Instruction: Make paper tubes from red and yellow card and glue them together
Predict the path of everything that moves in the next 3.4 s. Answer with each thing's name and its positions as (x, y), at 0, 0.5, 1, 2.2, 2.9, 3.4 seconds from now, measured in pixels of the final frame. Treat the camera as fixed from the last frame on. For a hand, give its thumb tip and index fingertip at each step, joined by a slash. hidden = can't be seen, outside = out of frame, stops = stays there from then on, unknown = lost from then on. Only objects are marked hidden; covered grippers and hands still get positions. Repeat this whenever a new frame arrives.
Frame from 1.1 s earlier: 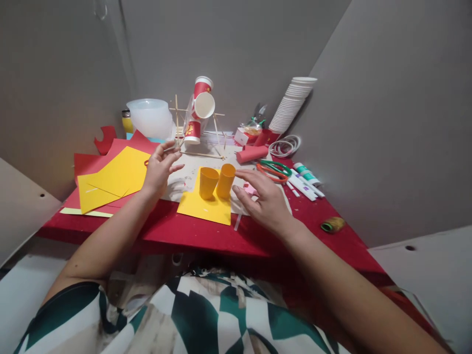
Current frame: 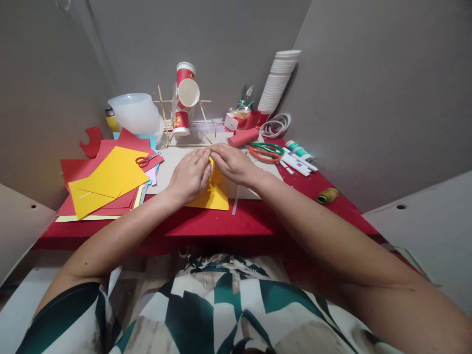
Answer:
yellow paper tube: (206, 175) (197, 168) (197, 168) (197, 168) (195, 165) (197, 147)
yellow card base sheet: (209, 196) (209, 196) (207, 189) (200, 182) stops
left hand: (210, 166)/(213, 153) (212, 164)/(210, 142) (194, 203)/(191, 193) (196, 128)/(185, 106) (183, 114)/(187, 102) (187, 120)/(188, 105)
right hand: (210, 155)/(201, 155) (212, 148)/(204, 136) (272, 138)/(252, 137) (211, 144)/(204, 127) (191, 162)/(181, 153) (201, 150)/(184, 132)

